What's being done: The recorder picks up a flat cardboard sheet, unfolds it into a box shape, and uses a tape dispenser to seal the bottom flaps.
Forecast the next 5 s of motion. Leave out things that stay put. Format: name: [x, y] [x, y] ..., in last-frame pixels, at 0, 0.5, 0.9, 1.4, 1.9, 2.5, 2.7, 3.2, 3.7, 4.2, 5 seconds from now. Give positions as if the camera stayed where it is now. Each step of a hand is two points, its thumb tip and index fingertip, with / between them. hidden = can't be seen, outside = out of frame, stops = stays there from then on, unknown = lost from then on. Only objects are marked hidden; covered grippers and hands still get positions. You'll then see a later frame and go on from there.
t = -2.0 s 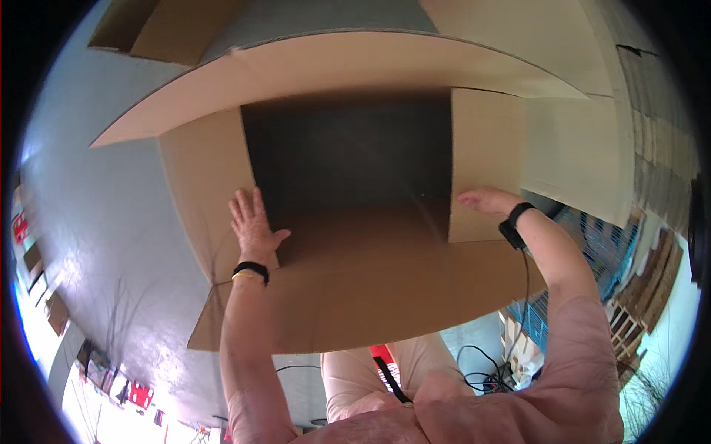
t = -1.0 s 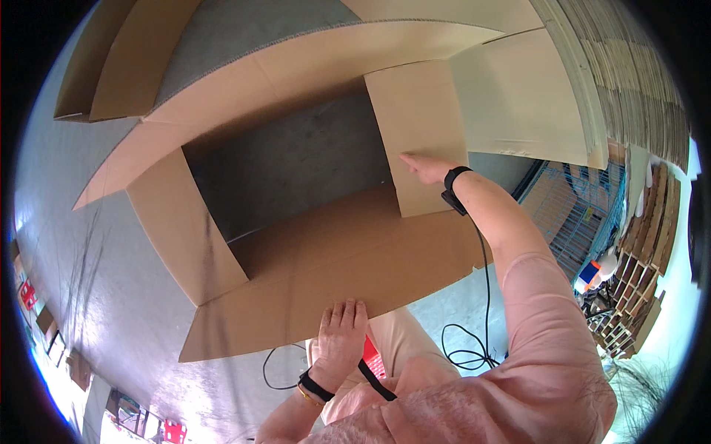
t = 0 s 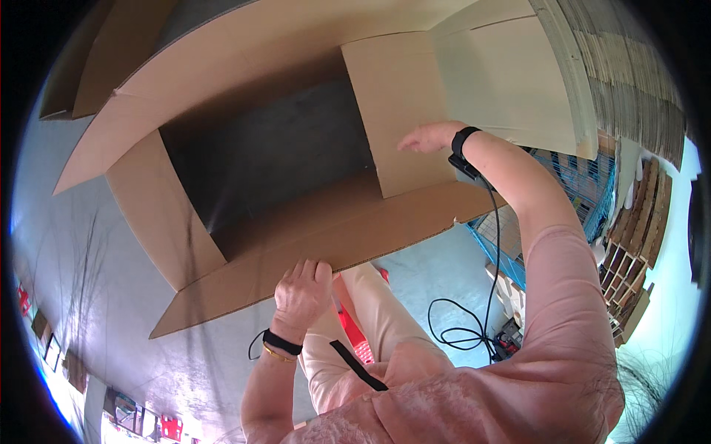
large brown cardboard box: [278, 155] [286, 151] [281, 144] [270, 144] [258, 151] [244, 165] [246, 169] [248, 169] [243, 172] [257, 181] [248, 191]
left hand: [327, 275]/[323, 273] [325, 266]/[321, 266] [299, 187]/[288, 189] [283, 174]/[265, 162] [291, 214]/[265, 179] [295, 223]/[272, 185] [287, 218]/[264, 177] [239, 189]/[204, 173] [226, 189]/[186, 182] [222, 203]/[213, 195] [211, 232]/[200, 221]
right hand: [421, 147]/[400, 148] [433, 155]/[411, 155] [435, 118]/[423, 102] [393, 168]/[402, 146] [369, 71]/[363, 42] [332, 40]/[333, 31] [347, 69]/[341, 56] [341, 49]/[348, 40] [363, 70]/[336, 52] [350, 156]/[322, 126] [345, 157]/[327, 127]

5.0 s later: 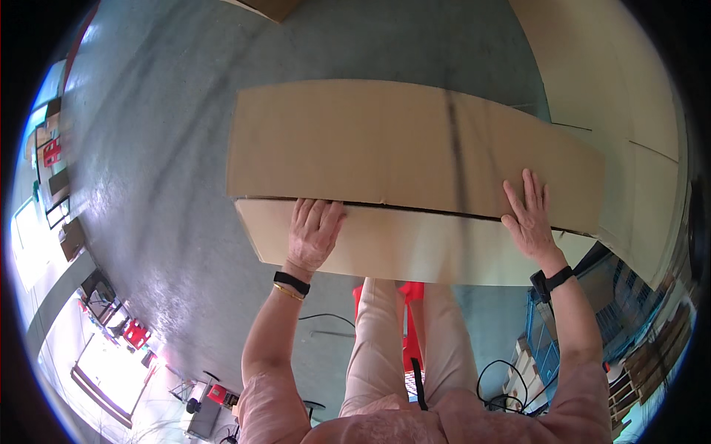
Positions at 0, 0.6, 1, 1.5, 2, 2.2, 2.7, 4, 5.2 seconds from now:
large brown cardboard box: [409, 200] [424, 187] [448, 191] [476, 185] [492, 194] [497, 192] [508, 195] [428, 146] [460, 194]
blue and orange tape dispenser: [600, 374] [600, 374] [600, 374] [600, 374] [600, 374] [600, 374] [600, 374] [595, 370] [535, 315]
left hand: [344, 218]/[339, 201] [377, 196]/[369, 167] [364, 197]/[353, 167] [392, 204]/[384, 168] [385, 208]/[374, 169] [383, 200]/[371, 161] [374, 191]/[366, 153] [311, 156]/[316, 130] [372, 204]/[381, 174]
right hand: [505, 215]/[507, 181] [497, 192]/[501, 165] [508, 209]/[521, 186] [522, 217]/[545, 199] [521, 229]/[546, 214] [523, 228]/[549, 210] [547, 232]/[569, 221] [587, 365]/[583, 374] [517, 330]/[533, 286]

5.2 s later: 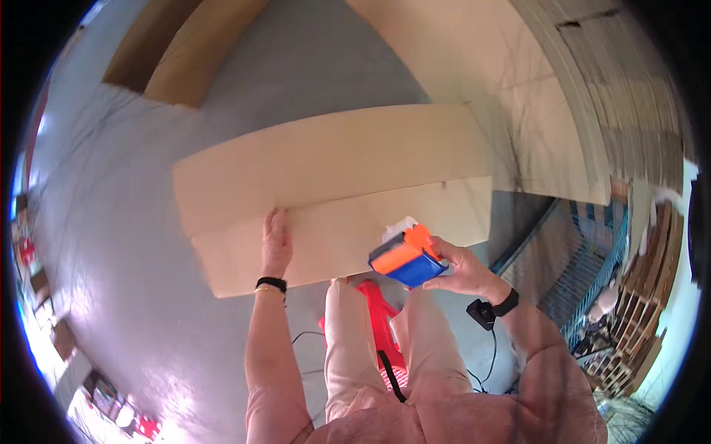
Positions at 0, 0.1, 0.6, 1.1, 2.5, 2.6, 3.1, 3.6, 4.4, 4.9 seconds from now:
large brown cardboard box: [339, 198] [328, 201] [314, 202] [314, 201] [351, 242] [349, 246] [333, 246] stops
blue and orange tape dispenser: [407, 255] [378, 265] [336, 250] [339, 237] [315, 223] [315, 223] [318, 216] [319, 221] [303, 189] [324, 192]
left hand: [282, 234]/[280, 207] [281, 239]/[278, 213] [294, 239]/[287, 218] [295, 238]/[287, 217] [308, 237]/[291, 232] [296, 238]/[292, 233] [276, 241]/[293, 231] [287, 235]/[296, 234] [286, 237]/[292, 232] [286, 233]/[292, 228]
right hand: [428, 286]/[424, 242] [404, 294]/[392, 252] [368, 267]/[347, 233] [363, 240]/[340, 218] [309, 240]/[316, 215] [307, 241]/[313, 216] [306, 235]/[319, 208] [308, 238]/[322, 211] [318, 226]/[298, 214] [338, 225]/[321, 204]

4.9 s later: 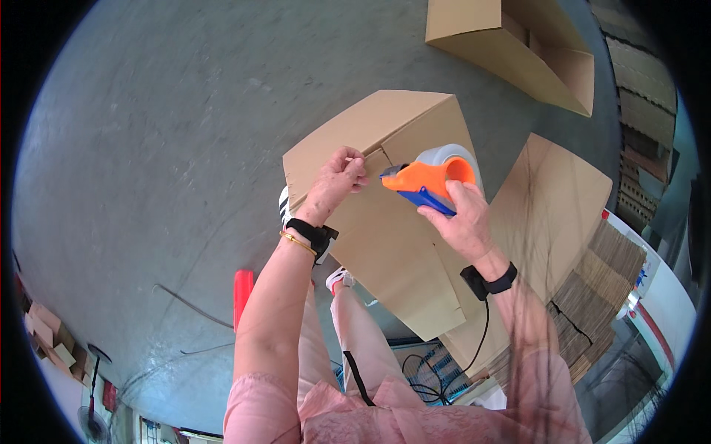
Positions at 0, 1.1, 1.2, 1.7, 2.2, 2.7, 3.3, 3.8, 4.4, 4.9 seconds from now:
large brown cardboard box: [400, 216] [400, 216] [400, 216] [400, 216] [400, 216] [400, 216] [412, 216] [410, 204] [405, 182] [398, 149]
blue and orange tape dispenser: [433, 181] [406, 190] [406, 188] [416, 173] [418, 165] [419, 167] [412, 171] [416, 177] stops
left hand: [360, 158]/[362, 161] [380, 163]/[378, 170] [378, 161]/[376, 169] [376, 147]/[375, 153] [368, 139]/[370, 146] [369, 145]/[364, 148] [365, 168]/[371, 145] [360, 159]/[369, 132] [344, 136]/[351, 110] [303, 91]/[309, 68]
right hand: [426, 210]/[446, 191] [416, 198]/[421, 188] [415, 196]/[420, 186] [433, 169]/[419, 164] [434, 144]/[419, 154] [428, 140]/[418, 149] [421, 144]/[410, 155] [420, 160]/[412, 172] [421, 164]/[413, 178] [423, 168]/[415, 178]

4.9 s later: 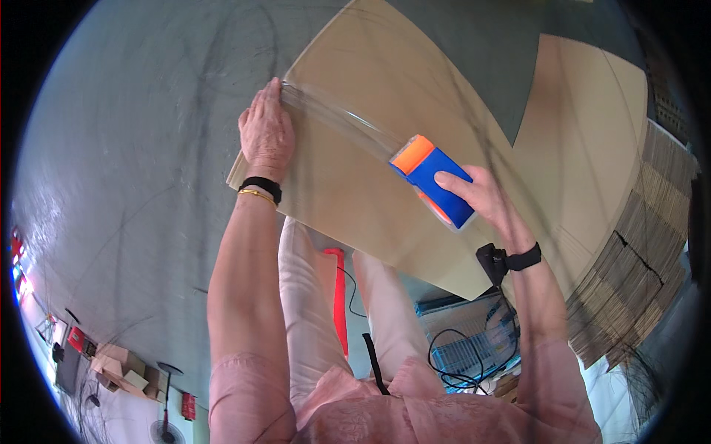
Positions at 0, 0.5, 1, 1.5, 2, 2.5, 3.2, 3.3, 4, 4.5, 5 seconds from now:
large brown cardboard box: [405, 161] [392, 140] [419, 142] [423, 144] [394, 151] [402, 124] [389, 134] [393, 133] [368, 118] [384, 121] [384, 121]
blue and orange tape dispenser: [435, 182] [431, 179] [432, 178] [438, 186] [443, 187] [438, 196] [393, 305] [373, 321] [460, 213] [439, 161] [442, 178]
left hand: [279, 109]/[276, 80] [244, 77]/[230, 58] [313, 84]/[251, 61] [297, 72]/[232, 49] [238, 72]/[226, 65] [261, 70]/[261, 45] [294, 84]/[324, 78] [300, 83]/[327, 80] [262, 68]/[268, 64] [197, 35]/[206, 32] [209, 31]/[230, 19]
right hand: [440, 178]/[435, 182] [440, 173]/[438, 179] [443, 174]/[434, 168] [451, 183]/[439, 180] [456, 183]/[444, 184] [455, 203]/[455, 195] [420, 378]/[450, 287] [398, 395]/[441, 308] [476, 228]/[475, 209] [483, 153]/[448, 122] [477, 171]/[448, 149]

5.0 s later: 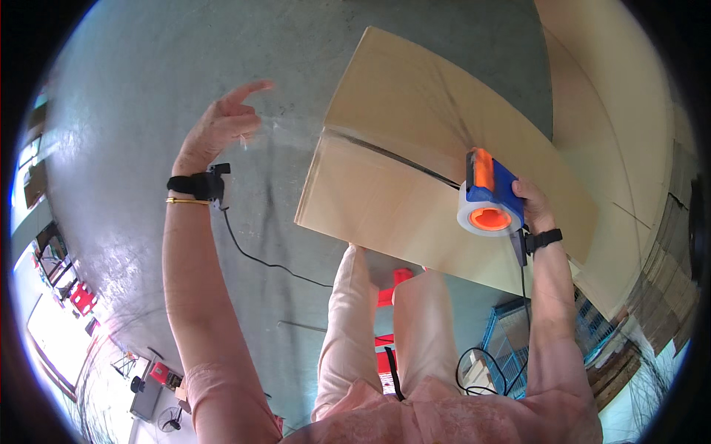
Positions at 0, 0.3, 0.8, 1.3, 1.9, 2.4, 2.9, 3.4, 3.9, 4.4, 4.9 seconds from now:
large brown cardboard box: [433, 172] [433, 172] [433, 172] [433, 172] [433, 172] [438, 175] [438, 175] [445, 183] [463, 194] [509, 198] [504, 195]
blue and orange tape dispenser: [489, 195] [465, 204] [467, 201] [468, 201] [469, 201] [463, 205] [467, 206] [498, 230] [520, 250] [531, 237] [530, 244]
left hand: [258, 119]/[271, 103] [265, 120]/[270, 113] [281, 124]/[281, 127] [284, 123]/[286, 123] [278, 129]/[260, 122] [311, 128]/[303, 133] [291, 130]/[284, 130] [279, 129]/[268, 127] [274, 125]/[256, 126] [360, 159]/[314, 140] [354, 154]/[317, 138]
right hand: [515, 184]/[490, 165] [481, 186]/[462, 188] [485, 185]/[462, 185] [490, 186]/[465, 181] [490, 185]/[465, 181] [480, 192]/[461, 192] [476, 216]/[471, 200] [507, 241]/[506, 230] [527, 258]/[522, 245] [537, 250]/[535, 240] [537, 252]/[534, 244]

